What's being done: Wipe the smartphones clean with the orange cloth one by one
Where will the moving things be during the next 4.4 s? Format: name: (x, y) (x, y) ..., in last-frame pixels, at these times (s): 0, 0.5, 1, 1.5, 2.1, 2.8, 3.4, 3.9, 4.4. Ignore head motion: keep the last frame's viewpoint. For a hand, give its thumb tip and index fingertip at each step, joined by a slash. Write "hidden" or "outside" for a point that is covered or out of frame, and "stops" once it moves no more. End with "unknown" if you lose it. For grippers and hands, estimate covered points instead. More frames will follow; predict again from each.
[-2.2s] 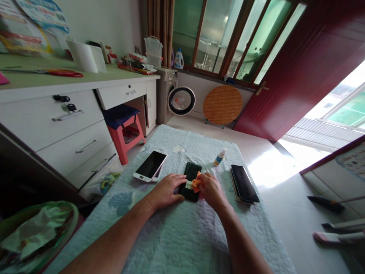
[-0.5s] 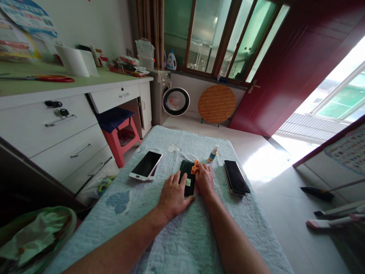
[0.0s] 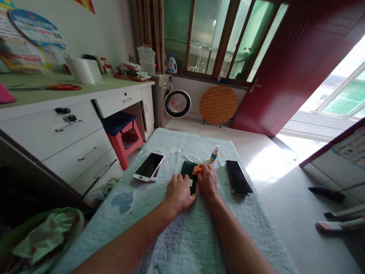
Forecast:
black smartphone: (189, 177) (189, 170) (181, 171) (186, 168) (181, 163) stops
left hand: (196, 193)/(188, 181) (187, 183)/(186, 180) (180, 177)/(182, 180) (193, 183)/(184, 190) (241, 234)/(249, 236) outside outside outside outside/(263, 270)
right hand: (202, 173)/(198, 169) (206, 172)/(202, 166) (196, 173)/(196, 164) (180, 170)/(188, 165) (177, 169)/(182, 163) stops

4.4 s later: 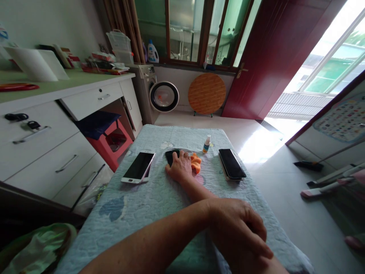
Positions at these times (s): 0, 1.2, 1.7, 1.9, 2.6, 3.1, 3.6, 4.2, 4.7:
left hand: (274, 264)/(260, 252) (251, 244)/(241, 237) (254, 238)/(253, 234) (253, 236)/(251, 234) (267, 251)/outside outside outside outside/(259, 262) (195, 178)/(195, 177)
right hand: (169, 165)/(174, 158) (169, 165)/(174, 158) (169, 165)/(174, 159) (170, 165)/(175, 160) (169, 166)/(175, 159) (169, 166)/(175, 159) (169, 166)/(175, 159) (169, 166)/(175, 159) (176, 161)/(174, 158)

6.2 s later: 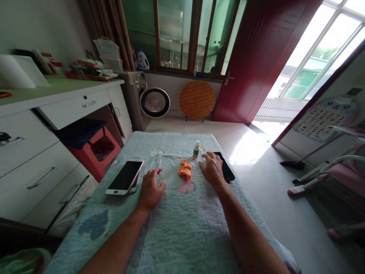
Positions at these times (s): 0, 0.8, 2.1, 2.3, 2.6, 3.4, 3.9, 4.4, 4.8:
orange cloth: (185, 170) (181, 172) (182, 164) (180, 168) (178, 173) (180, 176) (174, 175) (179, 167) (166, 166)
white smartphone: (125, 177) (130, 173) (170, 184) (170, 184) (171, 184) (174, 181) stops
left hand: (162, 180)/(162, 171) (137, 176)/(126, 168) (169, 205)/(170, 176) (170, 201)/(170, 175) (174, 202)/(169, 173) (179, 199)/(172, 177) (178, 197)/(173, 177) stops
right hand: (199, 163)/(200, 157) (182, 171)/(179, 170) (184, 166)/(182, 163) (181, 168)/(177, 167) (179, 173)/(176, 177) (181, 175)/(177, 173) (178, 179)/(174, 179) (181, 167)/(177, 169) (168, 164)/(165, 167)

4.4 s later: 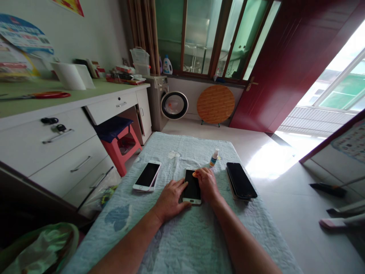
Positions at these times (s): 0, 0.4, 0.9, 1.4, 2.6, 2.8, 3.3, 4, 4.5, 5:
orange cloth: (196, 174) (183, 170) (198, 168) (185, 171) (194, 197) (196, 203) (193, 202) (195, 189) (197, 179) (190, 188)
right hand: (198, 173)/(194, 175) (186, 169)/(182, 171) (199, 168)/(195, 169) (186, 171)/(183, 173) (190, 200)/(187, 203) (198, 201)/(193, 205) (194, 199)/(192, 203) (195, 189)/(192, 193) (199, 179)/(195, 177) (193, 192)/(190, 196)

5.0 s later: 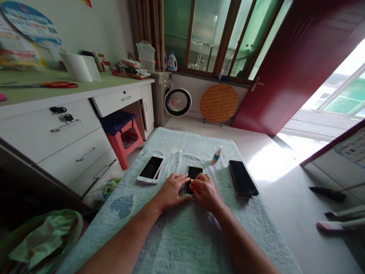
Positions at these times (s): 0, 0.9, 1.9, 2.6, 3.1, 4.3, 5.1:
orange cloth: (193, 183) (191, 171) (189, 171) (188, 173) (196, 170) (200, 176) (193, 184)
left hand: (194, 199)/(192, 180) (196, 200)/(193, 182) (197, 203)/(195, 187) (196, 203)/(196, 188) (197, 203)/(196, 187) (199, 202)/(196, 184) (197, 203)/(192, 171)
right hand: (195, 187)/(192, 190) (193, 178)/(187, 177) (191, 178)/(184, 175) (191, 180)/(186, 180) (200, 177)/(194, 170) (201, 182)/(197, 181) (195, 189)/(191, 190)

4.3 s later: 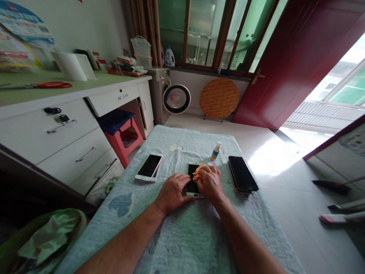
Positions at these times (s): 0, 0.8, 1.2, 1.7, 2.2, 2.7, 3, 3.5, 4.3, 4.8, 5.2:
orange cloth: (198, 173) (192, 181) (198, 174) (191, 178) (203, 186) (201, 168) (200, 177) (199, 190) (198, 170) (198, 176) (199, 167)
left hand: (197, 199)/(194, 181) (195, 199)/(191, 168) (194, 199)/(191, 171) (195, 199)/(191, 172) (195, 200)/(193, 178) (194, 199)/(193, 177) (197, 200)/(192, 177) (195, 195)/(190, 175) (191, 194)/(189, 174) (193, 200)/(190, 179) (190, 200)/(190, 178)
right hand: (200, 179)/(196, 177) (194, 186)/(190, 187) (199, 178)/(195, 177) (193, 184)/(188, 184) (205, 186)/(201, 186) (204, 169)/(202, 169) (204, 177)/(203, 179) (203, 187)/(203, 193) (201, 171)/(197, 169) (203, 175)/(201, 178) (204, 166)/(200, 167)

